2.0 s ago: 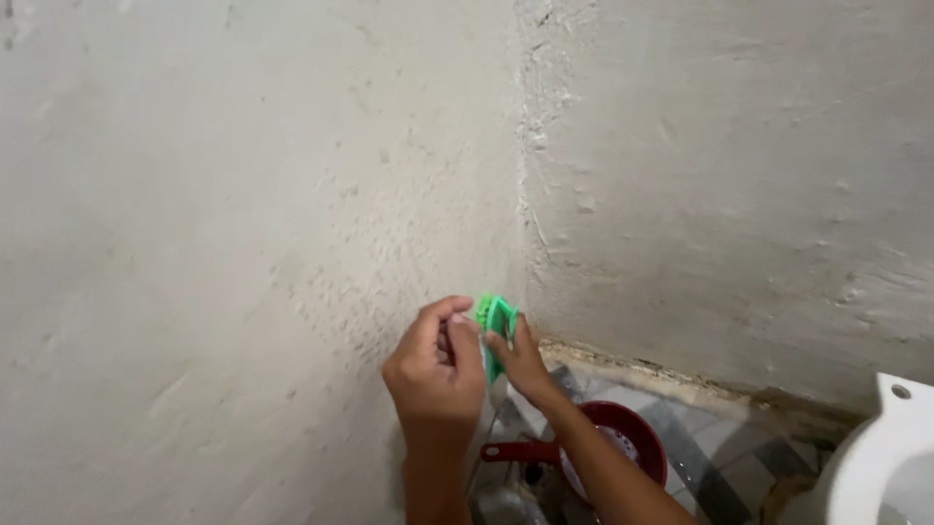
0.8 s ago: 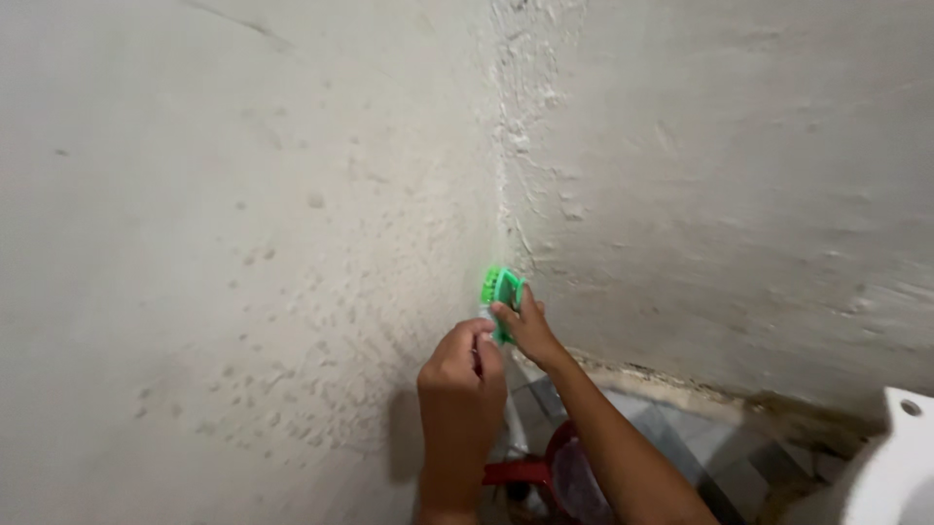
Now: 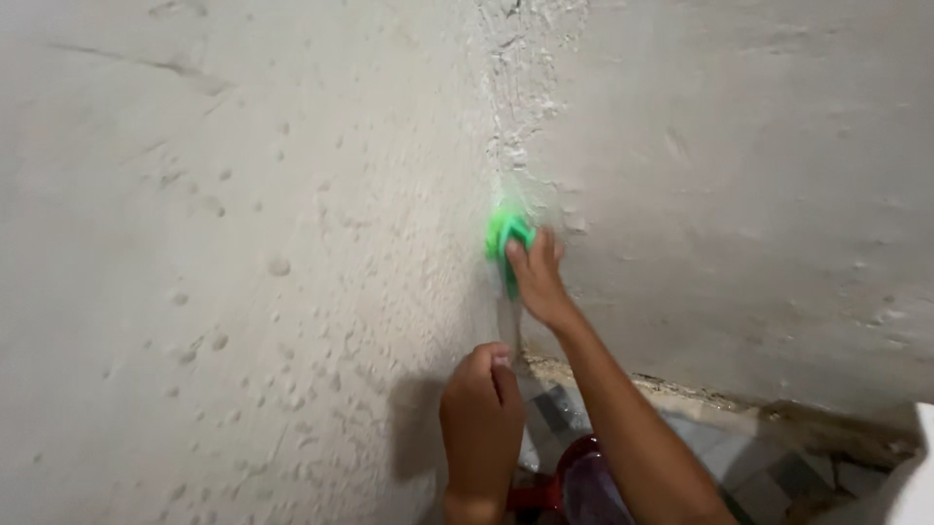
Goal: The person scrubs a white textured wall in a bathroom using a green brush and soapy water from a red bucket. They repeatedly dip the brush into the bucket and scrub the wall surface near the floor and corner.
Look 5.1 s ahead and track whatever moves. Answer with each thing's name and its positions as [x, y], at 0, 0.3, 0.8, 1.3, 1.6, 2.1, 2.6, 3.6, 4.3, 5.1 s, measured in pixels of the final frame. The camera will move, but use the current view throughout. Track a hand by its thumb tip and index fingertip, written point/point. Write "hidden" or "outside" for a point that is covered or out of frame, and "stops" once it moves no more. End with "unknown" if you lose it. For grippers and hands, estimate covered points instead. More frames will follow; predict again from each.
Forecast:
green scrub brush: [509, 245] [514, 267] [524, 228] [519, 228] [524, 319] [616, 474] [598, 478] [516, 317] [514, 309] [468, 304]
left hand: [499, 359]/[504, 353] [505, 356]/[511, 354] [504, 356]/[508, 347] [510, 361]/[512, 353] [515, 364]/[521, 360] [549, 398]/[549, 394] [548, 431]/[557, 420] [533, 409]/[532, 399] [525, 416]/[523, 399] [521, 441]/[515, 427]
right hand: [511, 252]/[520, 241] [511, 262]/[528, 259] [511, 236]/[534, 234] [522, 235]/[526, 229] [522, 316]/[535, 311] [605, 445]/[612, 453] [599, 465]/[611, 453] [533, 287]/[523, 293] [528, 298]/[523, 311] [504, 316]/[499, 325]

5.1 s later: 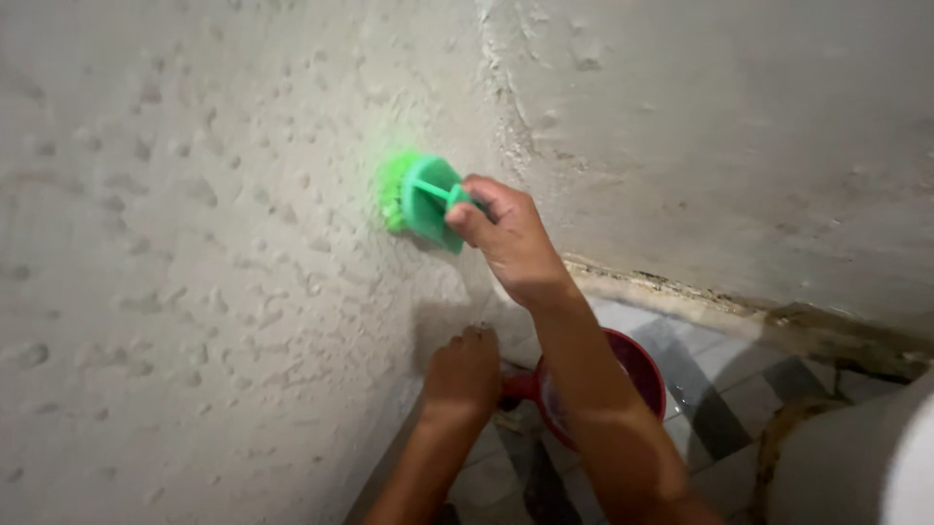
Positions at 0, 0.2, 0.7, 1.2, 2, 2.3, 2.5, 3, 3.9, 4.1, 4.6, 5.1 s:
green scrub brush: [423, 200] [474, 277] [441, 248] [411, 253] [430, 330] [423, 316] [430, 304] [574, 306] [664, 386] [664, 395] [554, 284] [496, 270]
red plastic dipper bucket with handle: [601, 388] [601, 388] [601, 388] [601, 388] [601, 388] [601, 388] [601, 388] [602, 405] [691, 387] [689, 393] [674, 375] [674, 375]
left hand: [493, 363]/[486, 348] [488, 367]/[485, 358] [490, 388]/[485, 384] [499, 408]/[496, 408] [499, 429]/[495, 421] [497, 420]/[493, 414] [506, 409]/[499, 397] [517, 407]/[518, 387] [601, 361]/[609, 351] [586, 363]/[589, 351] [500, 347]/[497, 346] [510, 375]/[502, 365]
right hand: [469, 215]/[465, 227] [491, 260]/[489, 276] [471, 252]/[467, 259] [449, 277]/[447, 284] [450, 339]/[449, 350] [454, 334]/[451, 340] [459, 321]/[457, 329] [585, 302]/[571, 323] [670, 373]/[671, 382] [668, 377]/[670, 381] [551, 299]/[600, 272] [492, 265]/[518, 254]

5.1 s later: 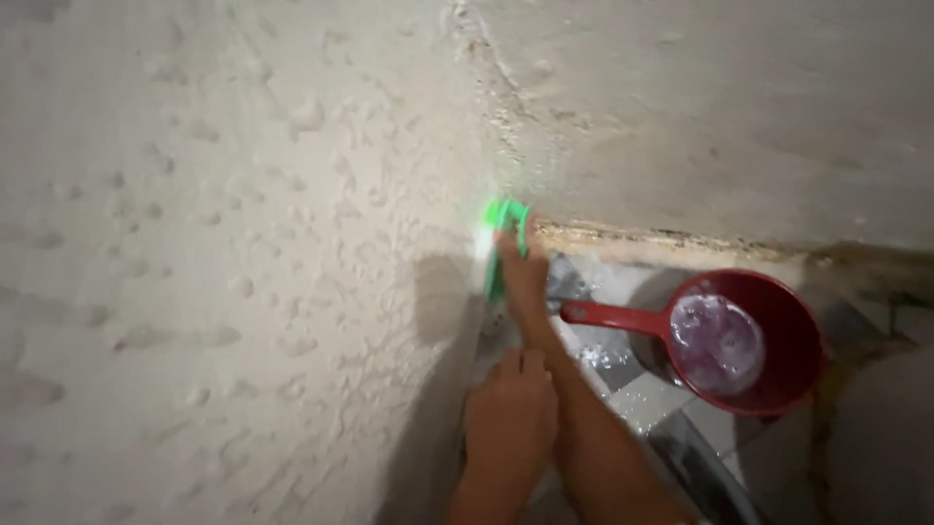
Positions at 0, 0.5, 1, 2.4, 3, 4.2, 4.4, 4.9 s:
green scrub brush: [502, 245] [472, 278] [470, 315] [494, 262] [493, 233] [468, 321] [435, 279] [450, 347]
left hand: [547, 377]/[536, 366] [523, 369]/[515, 361] [525, 381]/[520, 371] [537, 390]/[534, 380] [546, 382]/[541, 375] [615, 444]/[600, 441] [624, 452]/[613, 441] [600, 459]/[589, 463]
right hand: [498, 240]/[524, 222] [469, 275]/[495, 254] [468, 305]/[495, 284] [489, 251]/[507, 237] [493, 210]/[496, 227] [466, 296]/[471, 300] [438, 281]/[445, 276] [444, 332]/[454, 325]

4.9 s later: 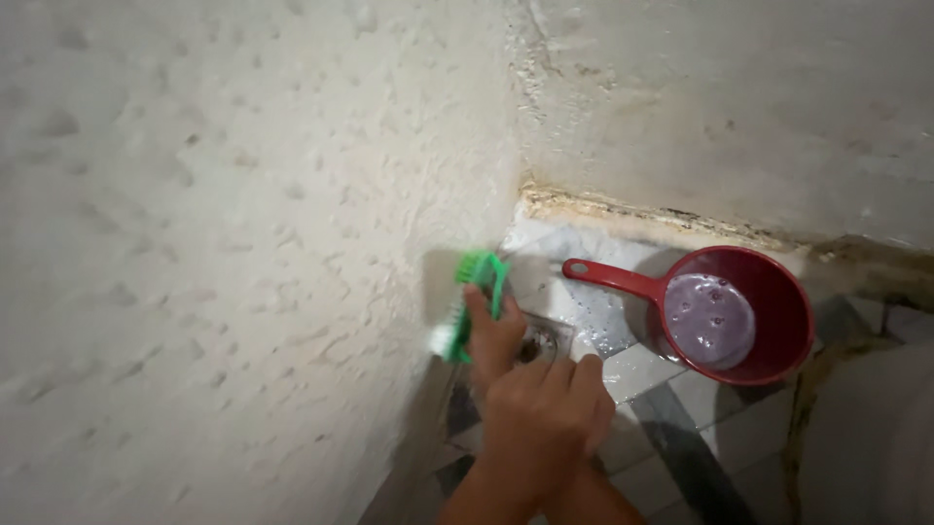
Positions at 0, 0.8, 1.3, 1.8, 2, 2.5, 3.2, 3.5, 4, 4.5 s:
green scrub brush: [470, 305] [417, 295] [483, 289] [485, 287] [471, 247] [481, 275] [476, 195] [501, 218] [495, 155] [492, 203]
left hand: [599, 384]/[590, 385] [618, 399]/[613, 404] [610, 401]/[601, 403] [611, 394]/[603, 394] [628, 391]/[614, 391] [629, 391]/[619, 399] [593, 343]/[580, 345] [563, 314]/[557, 309] [524, 306]/[521, 298] [515, 312]/[511, 304]
right hand: [466, 289]/[475, 286] [430, 291]/[445, 270] [482, 277]/[490, 285] [487, 272]/[491, 278] [470, 243]/[477, 240] [475, 263]/[480, 268] [482, 199]/[488, 195] [500, 198]/[502, 210] [499, 150]/[505, 150] [492, 198]/[495, 203]

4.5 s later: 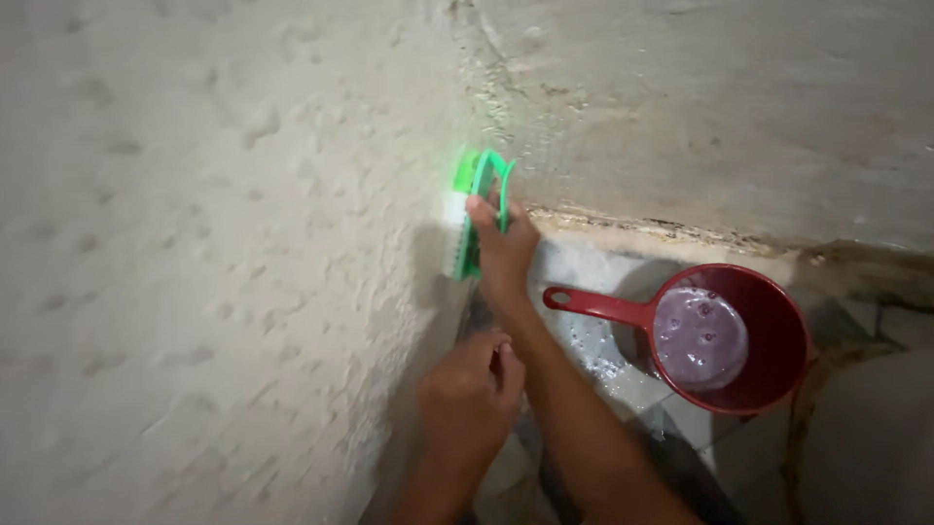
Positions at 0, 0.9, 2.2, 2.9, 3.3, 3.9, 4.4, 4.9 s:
green scrub brush: [476, 211] [479, 298] [709, 342] [632, 329] [593, 342] [597, 318] [604, 289] [633, 288]
red plastic dipper bucket with handle: [721, 337] [721, 337] [765, 376] [676, 355] [634, 371] [639, 336] [685, 301] outside
left hand: [507, 350]/[501, 341] [529, 389]/[522, 381] [659, 369]/[661, 342] [580, 367]/[573, 358] [560, 399]/[563, 385] [560, 370]/[551, 358] [548, 327]/[545, 312] [589, 228]/[586, 218]
right hand: [475, 207]/[479, 210] [479, 289]/[484, 294] [723, 337]/[719, 315] [627, 340]/[630, 331] [594, 337]/[598, 343] [598, 314]/[592, 318] [615, 285]/[610, 294] [639, 285]/[639, 298]

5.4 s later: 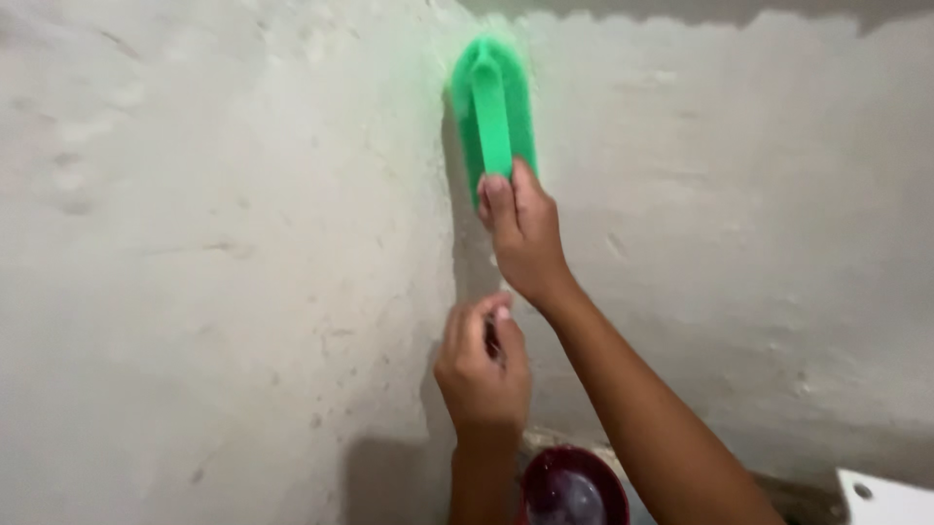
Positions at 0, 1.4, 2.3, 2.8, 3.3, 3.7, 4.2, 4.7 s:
green scrub brush: [492, 124] [529, 174] [575, 114] [600, 65] [667, 40] [708, 91] [651, 177] [619, 218]
left hand: [502, 311]/[504, 301] [466, 301]/[470, 274] [491, 299]/[482, 254] [476, 300]/[452, 236] [529, 298]/[513, 239] [528, 304]/[516, 246] [551, 319]/[543, 260] [539, 312]/[530, 250]
right hand: [493, 195]/[490, 217] [518, 187]/[509, 199] [561, 145]/[549, 181] [594, 120]/[575, 170] [663, 80]/[629, 134] [701, 124]/[664, 180] [646, 206]/[623, 249] [611, 221]/[591, 258]

